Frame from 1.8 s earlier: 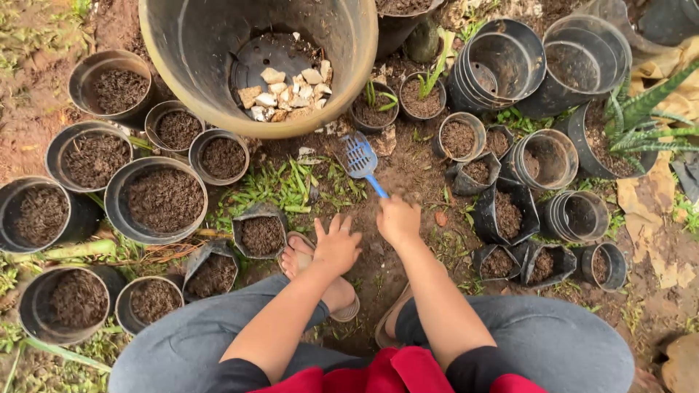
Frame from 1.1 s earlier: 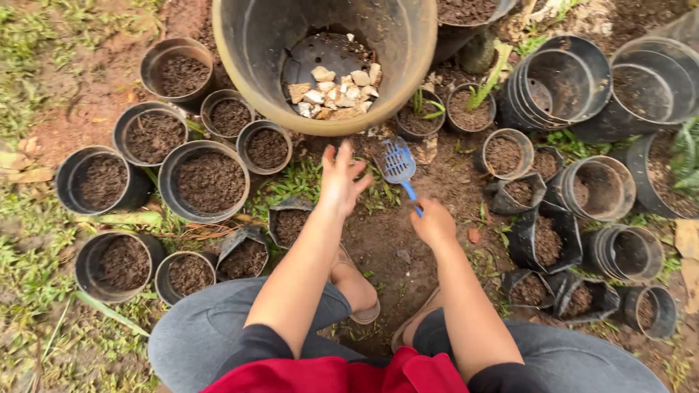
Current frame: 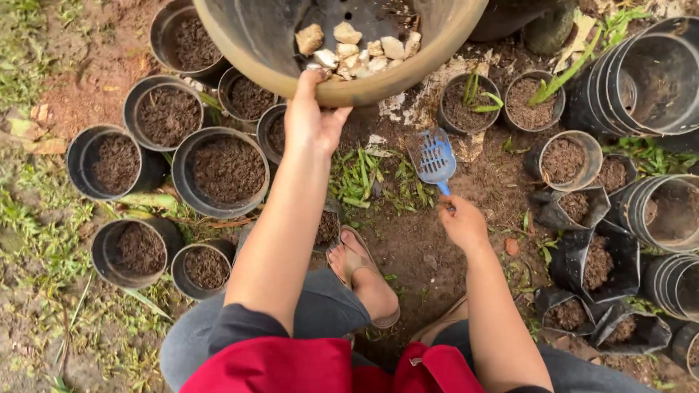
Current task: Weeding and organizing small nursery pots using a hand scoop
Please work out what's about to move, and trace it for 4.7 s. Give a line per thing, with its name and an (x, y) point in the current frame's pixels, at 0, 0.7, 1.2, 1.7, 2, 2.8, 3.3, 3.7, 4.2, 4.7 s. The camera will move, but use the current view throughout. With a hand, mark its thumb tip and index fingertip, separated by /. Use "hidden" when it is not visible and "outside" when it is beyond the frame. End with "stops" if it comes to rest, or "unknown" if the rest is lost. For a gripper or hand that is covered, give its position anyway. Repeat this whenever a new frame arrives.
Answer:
large tan-rimmed planter with stones: (341, 27) (299, 36) (274, 24) (248, 12) (365, 37) (371, 55) (381, 65) stops
left hand: (316, 68)/(313, 73) (285, 39)/(278, 44) unknown
right hand: (441, 204)/(441, 197) (440, 209)/(438, 200) (434, 204)/(436, 198) (436, 204)/(435, 198) (439, 206)/(437, 199) (432, 206)/(433, 200) (461, 189)/(461, 186) (429, 237)/(432, 222) (416, 240)/(418, 225) (418, 237)/(423, 223)

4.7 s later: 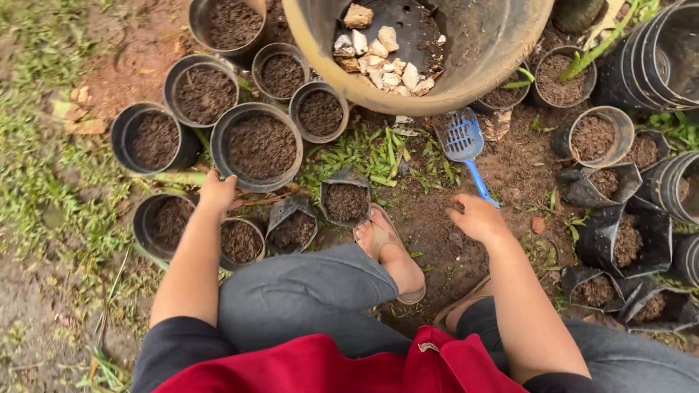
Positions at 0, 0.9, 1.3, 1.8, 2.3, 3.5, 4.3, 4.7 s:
wide black pot of soil: (257, 147) (227, 189) (232, 189) (239, 194) stops
bunch of green stems: hidden hidden hidden hidden hidden hidden (415, 197) (427, 184)
left hand: (233, 174)/(224, 173) (198, 196)/(200, 190) (194, 193)/(193, 185) (206, 184)/(190, 166) (382, 201)/(380, 173) (380, 200)/(380, 180) (386, 191)/(385, 174) (344, 176)/(337, 163)
right hand: (448, 214)/(452, 202) (439, 212)/(442, 199) (437, 211)/(438, 199) (437, 208)/(438, 197) (410, 189)/(414, 180) (388, 194)/(385, 188) (409, 202)/(408, 194) (425, 182)/(423, 178)

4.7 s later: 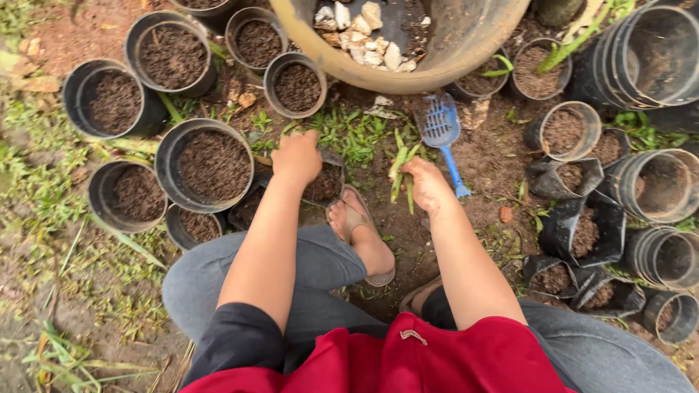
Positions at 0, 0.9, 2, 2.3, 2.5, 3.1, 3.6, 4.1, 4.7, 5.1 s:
black polybag of soil: (324, 180) (317, 181) (306, 171) stops
single green stem: hidden hidden hidden hidden hidden hidden (358, 138) (371, 146) hidden hidden
left hand: (320, 155)/(314, 143) (301, 165)/(300, 172) (287, 161)/(286, 151) (300, 155)/(303, 140) (311, 154)/(311, 137) (324, 168)/(319, 149) (323, 169)/(319, 150) (327, 166)/(324, 150) (327, 162)/(322, 146) (284, 128)/(271, 117)
right hand: (401, 168)/(399, 163) (343, 148)/(349, 138) (320, 202)/(332, 202) (355, 164)/(357, 159) (353, 153)/(353, 145) (349, 153)/(354, 145) (370, 149)/(370, 147) (388, 161)/(382, 156) (369, 179)/(373, 158) (375, 186)/(374, 157)

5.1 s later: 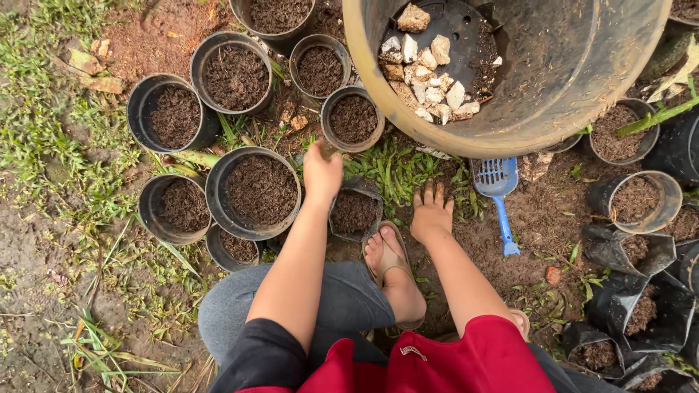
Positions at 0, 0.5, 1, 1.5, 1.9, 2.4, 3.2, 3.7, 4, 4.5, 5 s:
large tan-rimmed planter with stones: (500, 57) (500, 57) (500, 57) (500, 57) (500, 57) (500, 57) (500, 57) (510, 29) (499, 26) (487, 56) (503, 65)
small gray pot of soil: (352, 119) (353, 118) (349, 142) (342, 149) stops
tan stone chunk: (298, 122) (298, 122) (298, 122) (298, 122) hidden hidden (402, 204) (456, 190) (477, 178) (460, 107) (479, 85)
left hand: (337, 161)/(324, 147) (338, 146)/(321, 137) (323, 148)/(315, 127) (318, 146)/(313, 119) (302, 112)/(301, 107) (302, 121)/(294, 108) (419, 238)/(426, 208) (439, 120)/(382, 123) (424, 135)/(370, 126) (421, 181)/(370, 166) (434, 175)/(382, 159)
right hand: (416, 222)/(419, 191) (416, 223)/(419, 191) (418, 224)/(420, 193) (416, 225)/(421, 193) (418, 225)/(421, 192) (424, 224)/(419, 197) (424, 193)/(407, 190) (499, 197)/(478, 191) (545, 197)/(528, 184) (541, 134)/(516, 130) (470, 198)/(476, 180)

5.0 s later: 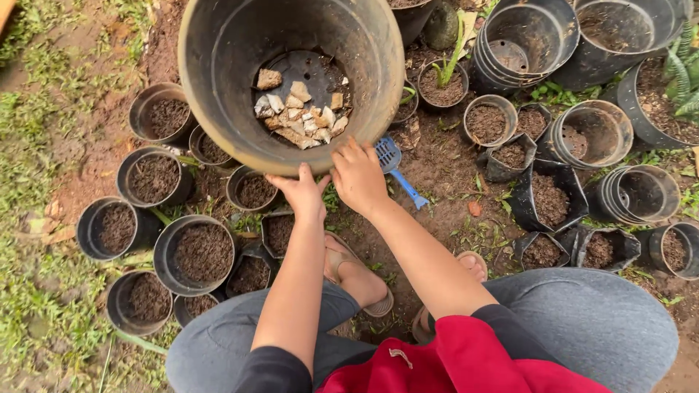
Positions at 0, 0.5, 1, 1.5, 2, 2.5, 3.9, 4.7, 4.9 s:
large tan-rimmed planter with stones: (292, 74) (286, 66) (272, 76) stops
blue slotted hand scoop: (392, 164) (392, 164) (370, 148) (393, 163) (367, 176) (353, 174) (351, 183) stops
small gray pot of soil: (252, 189) (252, 189) (252, 189) (252, 189) (252, 189) (252, 189) (254, 170) stops
left hand: (303, 166)/(267, 176) (321, 228)/(307, 208) (314, 243)/(310, 223) (323, 245)/(320, 225) (321, 245)/(317, 226) (330, 245)/(327, 236) (308, 261)/(303, 267) (307, 260)/(305, 266) (295, 250)/(296, 247)
right hand: (331, 167)/(331, 154) (331, 175)/(318, 136) (366, 156)/(363, 140) (404, 199)/(413, 181) (388, 204)/(387, 197) (330, 193)/(331, 181) (274, 178)/(286, 170) (309, 225)/(311, 222) (308, 231)/(312, 223)

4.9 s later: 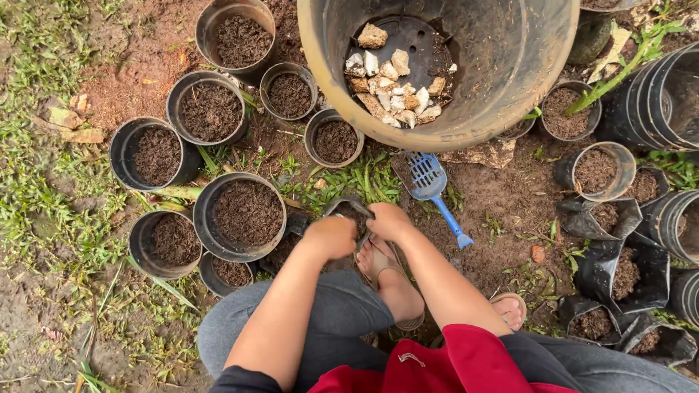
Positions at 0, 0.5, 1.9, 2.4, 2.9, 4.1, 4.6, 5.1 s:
small pale stone fragment: (320, 183) (320, 183) (406, 204) hidden hidden hidden hidden hidden
left hand: (352, 245)/(350, 238) (313, 212)/(309, 201) (325, 203)/(326, 188) (376, 236)/(375, 218) (413, 266)/(411, 248) (496, 253)/(492, 252) (453, 270)/(447, 263) (439, 279)/(432, 270)
right hand: (366, 224)/(368, 214) (328, 198)/(327, 191) (407, 208)/(412, 201) (426, 244)/(420, 237) (441, 247)/(434, 245) (521, 267)/(519, 261) (509, 269)/(507, 264) (530, 277)/(529, 273)

